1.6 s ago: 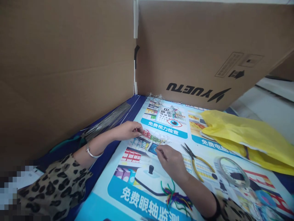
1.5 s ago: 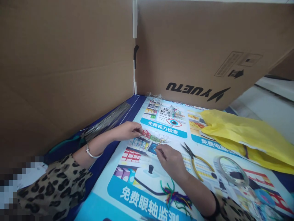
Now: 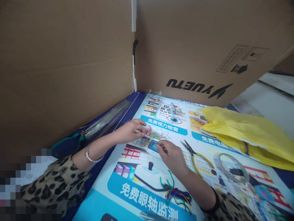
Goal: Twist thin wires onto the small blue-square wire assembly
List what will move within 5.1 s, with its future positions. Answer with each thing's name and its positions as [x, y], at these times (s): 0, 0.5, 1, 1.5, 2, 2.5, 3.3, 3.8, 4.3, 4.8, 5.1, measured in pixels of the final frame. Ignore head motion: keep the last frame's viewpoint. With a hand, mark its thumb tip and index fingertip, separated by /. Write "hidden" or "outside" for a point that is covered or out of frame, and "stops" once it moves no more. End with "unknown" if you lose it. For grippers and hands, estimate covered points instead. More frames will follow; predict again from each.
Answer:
small wire assembly with red and green threads: [156, 134] [156, 133] [156, 134] [157, 134] [157, 133] [159, 127] [156, 132] [155, 135] stops
left hand: [144, 135]/[146, 136] [141, 134]/[144, 136] [141, 135]/[144, 136] [142, 136]/[152, 137] [143, 137]/[150, 135] [144, 128]/[147, 128] [141, 130]/[145, 130] [142, 137]/[146, 136] [143, 138]/[142, 140] [143, 139]/[145, 138] [144, 140]/[143, 142]
right hand: [159, 145]/[157, 146] [159, 145]/[158, 146] [159, 145]/[158, 147] [159, 144]/[158, 146] [161, 142]/[160, 143] [166, 131]/[169, 136] [166, 139]/[167, 146] [165, 143]/[162, 145] [164, 146]/[161, 147] stops

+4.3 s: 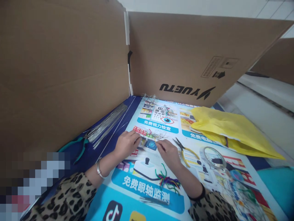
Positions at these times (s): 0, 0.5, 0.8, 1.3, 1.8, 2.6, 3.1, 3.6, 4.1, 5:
small wire assembly with red and green threads: [150, 135] [151, 135] [151, 135] [151, 135] [151, 136] [151, 135] [151, 136] [151, 134] [155, 132] [170, 124]
left hand: [139, 138]/[139, 140] [140, 139]/[142, 138] [140, 140]/[140, 141] [141, 139]/[141, 141] [142, 139]/[141, 141] [139, 134]/[140, 131] [137, 133]/[138, 136] [138, 134]/[137, 138] [146, 134]/[146, 139] [163, 132]/[163, 135]
right hand: [157, 144]/[155, 144] [157, 144]/[155, 145] [157, 144]/[155, 145] [157, 144]/[155, 145] [157, 144]/[155, 145] [157, 144]/[155, 145] [157, 144]/[155, 144] [157, 143]/[155, 143] [165, 137]/[161, 133] [177, 132]/[174, 125]

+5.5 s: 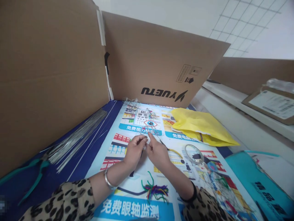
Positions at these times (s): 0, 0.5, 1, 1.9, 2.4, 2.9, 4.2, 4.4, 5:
small wire assembly with red and green threads: [148, 133] [148, 132] [144, 135] [143, 136] [145, 135] [147, 134] [148, 137] stops
left hand: [146, 139]/[148, 139] [144, 140]/[146, 141] [141, 138]/[141, 139] [139, 136]/[140, 137] [142, 138]/[142, 138] [143, 139]/[144, 140] [145, 143]/[148, 140] [143, 142]/[148, 140] [145, 140]/[149, 139]
right hand: [149, 144]/[148, 133] [144, 156]/[146, 135] [147, 154]/[144, 137] [143, 150]/[141, 151] [150, 139]/[148, 135] [150, 140]/[148, 135] [151, 140]/[149, 140] [150, 140]/[150, 139] [149, 141]/[150, 135]

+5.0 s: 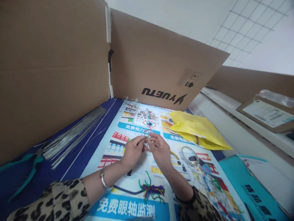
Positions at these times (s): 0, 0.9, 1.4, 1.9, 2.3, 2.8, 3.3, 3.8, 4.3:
left hand: [145, 140]/[148, 139] [142, 143]/[145, 143] [142, 140]/[147, 138] [144, 140]/[150, 140] [144, 136]/[146, 138] [148, 138]/[147, 137] [146, 141]/[147, 143] [141, 141]/[145, 144] [146, 141]/[144, 141]
right hand: [148, 141]/[150, 135] [149, 141]/[150, 137] [150, 141]/[148, 138] [152, 141]/[147, 135] [152, 139]/[149, 134] [152, 141]/[149, 135] [151, 142]/[150, 135] [152, 139]/[148, 135] [150, 141]/[148, 143]

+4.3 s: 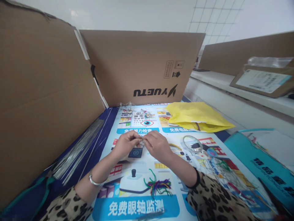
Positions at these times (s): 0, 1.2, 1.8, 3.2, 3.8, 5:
left hand: [141, 140]/[140, 141] [139, 140]/[141, 142] [136, 136]/[139, 139] [138, 143]/[142, 145] [136, 141]/[139, 145] [136, 149]/[138, 156]
right hand: [145, 140]/[144, 142] [146, 139]/[140, 139] [148, 141]/[145, 143] [145, 143]/[145, 145] [143, 140]/[142, 140] [143, 147]/[142, 150]

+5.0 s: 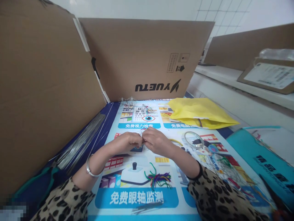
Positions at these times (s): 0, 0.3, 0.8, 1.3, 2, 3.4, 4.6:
bundle of multicolored yarn pieces: [158, 179] [158, 179] [158, 179] [158, 179] [158, 179] [158, 179] [154, 184]
left hand: [137, 143]/[139, 150] [140, 140]/[139, 144] [141, 136]/[139, 137] [139, 135]/[141, 138] [140, 139]/[143, 141] [137, 133]/[138, 136] [134, 137]/[135, 137]
right hand: [144, 141]/[143, 144] [145, 140]/[143, 142] [146, 138]/[144, 140] [147, 133]/[142, 133] [146, 135]/[140, 135] [152, 135]/[149, 135] [157, 171]/[155, 174]

